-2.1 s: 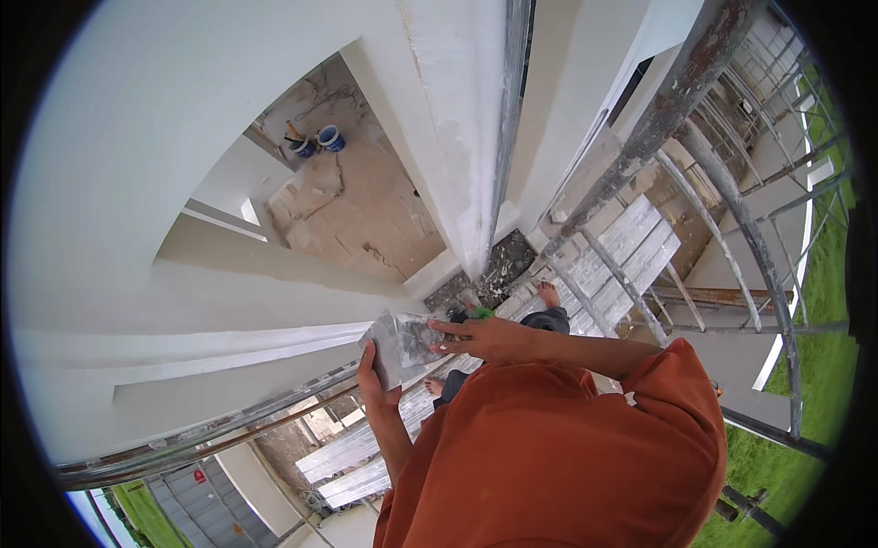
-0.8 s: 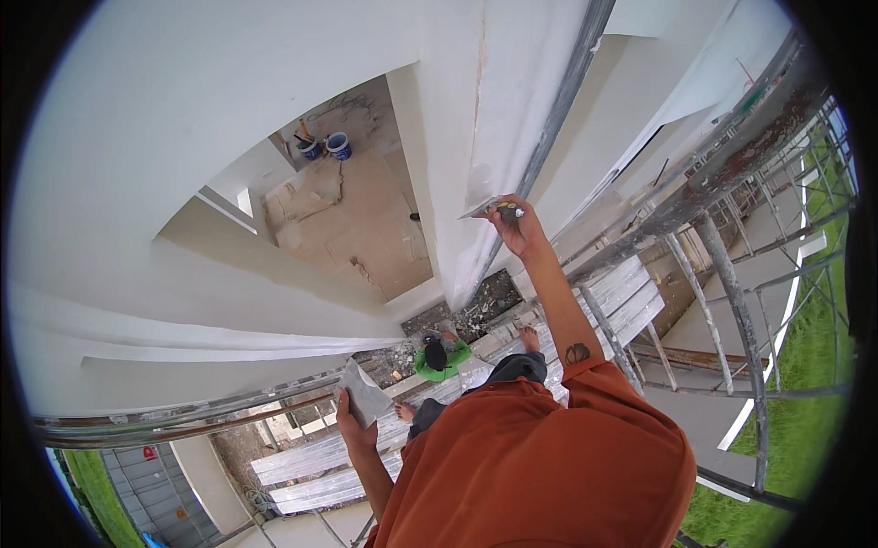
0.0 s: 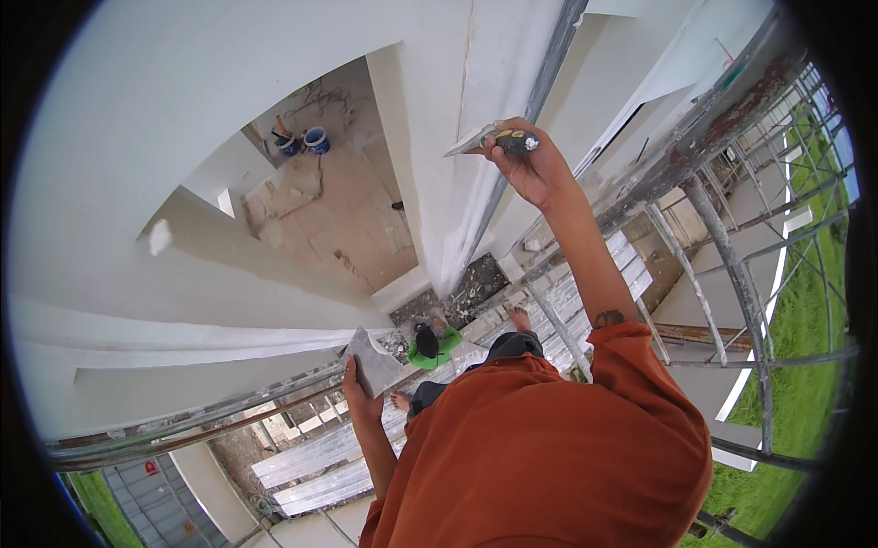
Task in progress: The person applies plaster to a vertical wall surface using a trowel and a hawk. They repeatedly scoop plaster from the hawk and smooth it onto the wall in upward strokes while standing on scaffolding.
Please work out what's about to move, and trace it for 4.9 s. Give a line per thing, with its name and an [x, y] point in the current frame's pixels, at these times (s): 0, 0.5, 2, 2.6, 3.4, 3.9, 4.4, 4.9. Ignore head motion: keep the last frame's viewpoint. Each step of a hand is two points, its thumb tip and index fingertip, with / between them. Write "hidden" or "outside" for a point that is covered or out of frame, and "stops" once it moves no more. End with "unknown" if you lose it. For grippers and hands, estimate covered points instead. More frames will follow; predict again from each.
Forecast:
putty knife with yellow and black handle: [488, 140] [422, 340] [478, 298] [453, 301] [449, 227] [445, 246] [417, 351] [463, 330]
rectangular steel scraper plate: [373, 363] [385, 322] [333, 374] [378, 380] [366, 380] [362, 382] [389, 353] [362, 350]
left hand: [348, 359]/[359, 348] [365, 314]/[383, 301] [342, 388]/[307, 391] [378, 392]/[372, 372] [355, 385]/[352, 373] [349, 388]/[358, 393] [368, 336]/[383, 327] [350, 372]/[343, 354]
right hand: [504, 122]/[498, 130] [467, 344]/[423, 352] [490, 302]/[481, 310] [478, 318]/[460, 311] [440, 252]/[458, 207] [437, 264]/[453, 221] [456, 361]/[423, 358] [486, 332]/[474, 347]

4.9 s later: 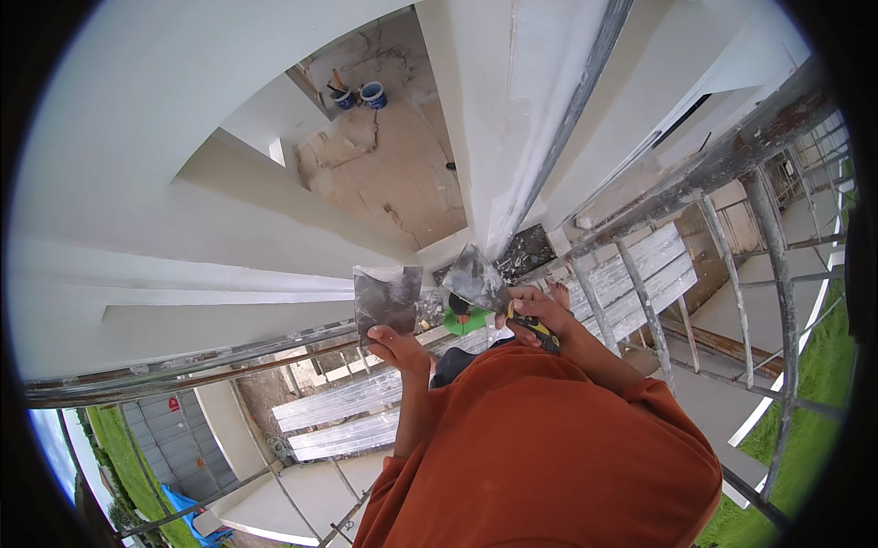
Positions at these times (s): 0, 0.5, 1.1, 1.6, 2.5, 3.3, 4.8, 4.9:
putty knife with yellow and black handle: [492, 296] [489, 277] [536, 182] [523, 132] [521, 153] [512, 159] [523, 278] [520, 276]
rectangular steel scraper plate: [387, 303] [376, 349] [378, 343] [382, 367] [395, 358] [402, 369] [488, 270] [492, 273]
left hand: [370, 324]/[367, 305] [369, 354]/[367, 344] [368, 349]/[374, 353] [367, 371]/[380, 378] [380, 360]/[390, 365] [390, 367]/[398, 378] [468, 249]/[485, 251] [473, 245]/[492, 248]
right hand: [516, 302]/[501, 316] [500, 297]/[497, 303] [538, 231]/[534, 193] [534, 173]/[521, 140] [533, 193]/[519, 164] [528, 194]/[504, 160] [538, 301]/[527, 272] [543, 305]/[523, 284]

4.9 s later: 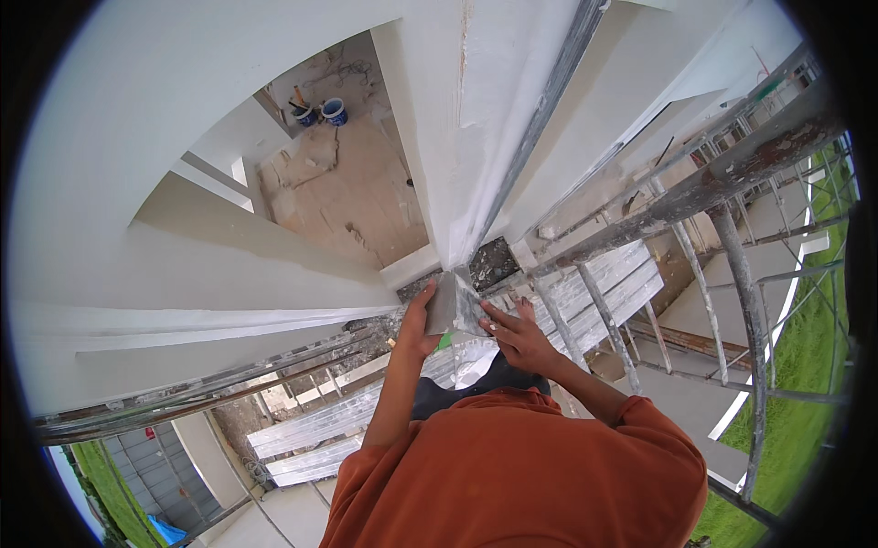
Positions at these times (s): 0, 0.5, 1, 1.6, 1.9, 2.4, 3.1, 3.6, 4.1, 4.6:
putty knife with yellow and black handle: [477, 310] [502, 277] [492, 247] [479, 138] [468, 141] [486, 142] [467, 181] [459, 228] [471, 242] [477, 313]
rectangular steel scraper plate: [450, 307] [395, 285] [373, 336] [372, 344] [375, 347] [383, 351] [388, 358] [392, 378] [404, 377] [443, 309]
left hand: [428, 280]/[449, 281] [357, 297]/[377, 289] [369, 344]/[368, 327] [356, 348]/[366, 349] [362, 349]/[370, 354] [371, 352]/[377, 361] [378, 358]/[384, 373] [382, 370]/[385, 361] [391, 372]/[396, 383] [420, 293]/[434, 292]
right hand: [503, 336]/[481, 319] [512, 295]/[504, 281] [509, 279]/[492, 264] [490, 193]/[479, 150] [472, 186]/[461, 149] [495, 195]/[482, 153] [478, 216]/[456, 187] [461, 251]/[451, 227] [478, 274]/[465, 250] [497, 340]/[480, 312]

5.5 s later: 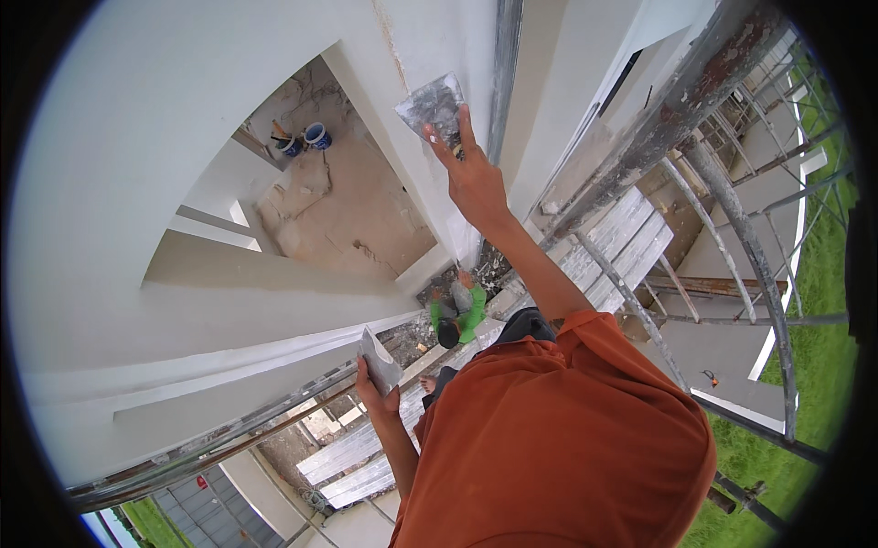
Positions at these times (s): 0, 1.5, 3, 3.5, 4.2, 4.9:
putty knife with yellow and black handle: [442, 122] [462, 230] [496, 348] [554, 314] [568, 318] [568, 320]
rectangular steel scraper plate: [380, 363] [421, 391] [456, 341] [446, 310] [438, 237] [444, 228]
left hand: [357, 358]/[367, 347] [400, 391]/[410, 384] [455, 349]/[460, 322] [442, 310]/[442, 307] [445, 242]/[445, 245] [451, 233]/[441, 225]
right hand: [458, 163]/[428, 126] [475, 254]/[455, 234] [526, 357]/[510, 369] [566, 325]/[558, 334] [572, 329]/[569, 333] [573, 333]/[569, 337]

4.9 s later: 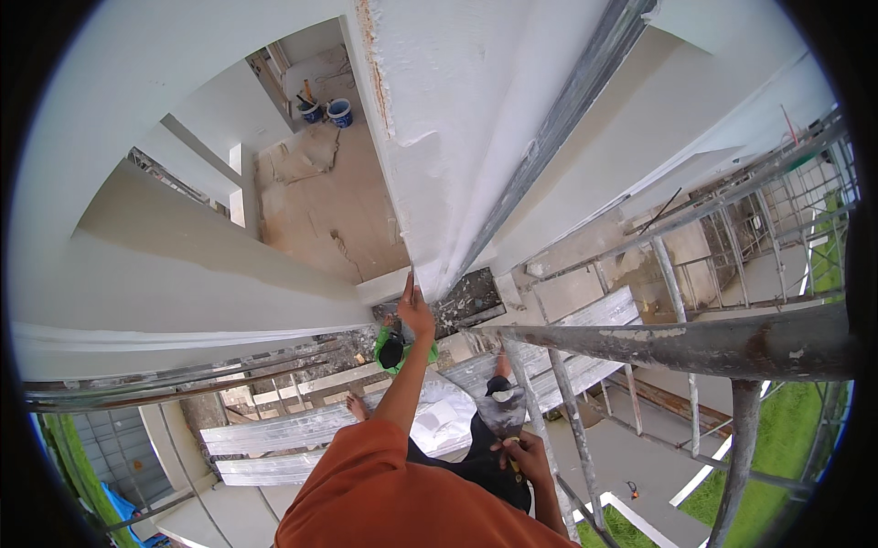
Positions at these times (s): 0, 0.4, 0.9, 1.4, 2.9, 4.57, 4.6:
putty knife with yellow and black handle: [506, 427] [499, 419] [495, 416] [490, 406] [448, 410] [392, 372] [392, 374]
rectangular steel scraper plate: [412, 278] [408, 265] [403, 243] [401, 236] [226, 287] [265, 378] [267, 379]
left hand: [417, 286]/[409, 273] [411, 284]/[405, 264] [411, 262]/[400, 244] [408, 260]/[400, 238] [198, 297]/[207, 273] [234, 382]/[253, 361] [236, 383]/[254, 362]
right hand: [506, 442]/[501, 444] [498, 437]/[492, 441] [492, 432]/[488, 434] [490, 424]/[484, 427] [457, 434]/[448, 434] [402, 399]/[406, 383] [401, 400]/[407, 386]

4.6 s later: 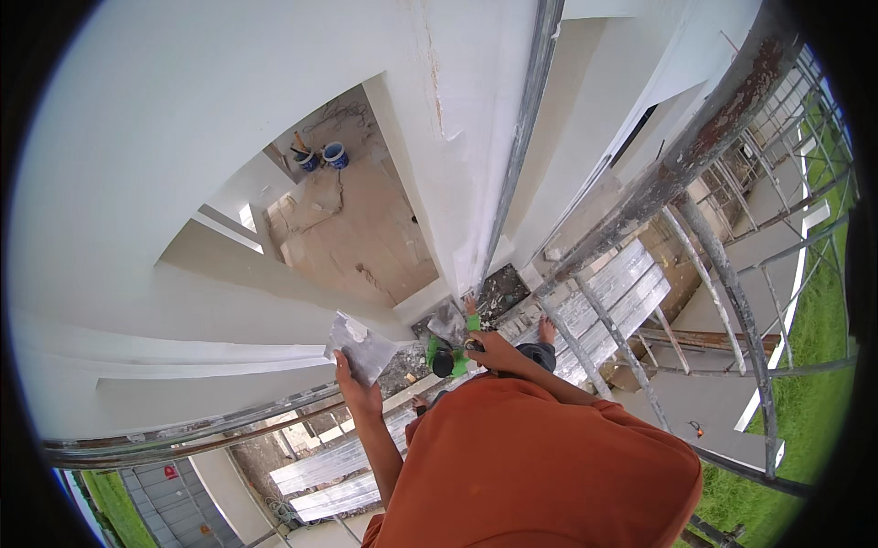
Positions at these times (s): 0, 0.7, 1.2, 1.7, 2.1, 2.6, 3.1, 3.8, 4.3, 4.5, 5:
putty knife with yellow and black handle: [457, 333] [414, 329] [379, 325] [365, 410] [371, 450] [376, 431] [368, 414] [364, 411] [371, 445] [369, 438] [365, 397]
rectangular steel scraper plate: [359, 348] [444, 375] [416, 336] [474, 274] [470, 258] [476, 237] [486, 174] [494, 231] [470, 263] [469, 254] [472, 193]
left hand: [334, 354]/[345, 339] [403, 373]/[419, 364] [401, 353]/[411, 347] [373, 417]/[382, 411] [370, 456]/[381, 450] [378, 439]/[388, 430] [368, 422]/[379, 413] [365, 420]/[375, 413] [372, 448]/[379, 445] [371, 443]/[379, 438] [366, 403]/[376, 397]
right hand: [469, 353]/[472, 342] [431, 359]/[423, 358] [427, 357]/[421, 354] [485, 270]/[484, 274] [482, 251]/[477, 251] [492, 224]/[482, 227] [500, 158]/[490, 166] [508, 224]/[501, 219] [474, 260]/[473, 259] [475, 251]/[473, 250] [486, 184]/[482, 183]

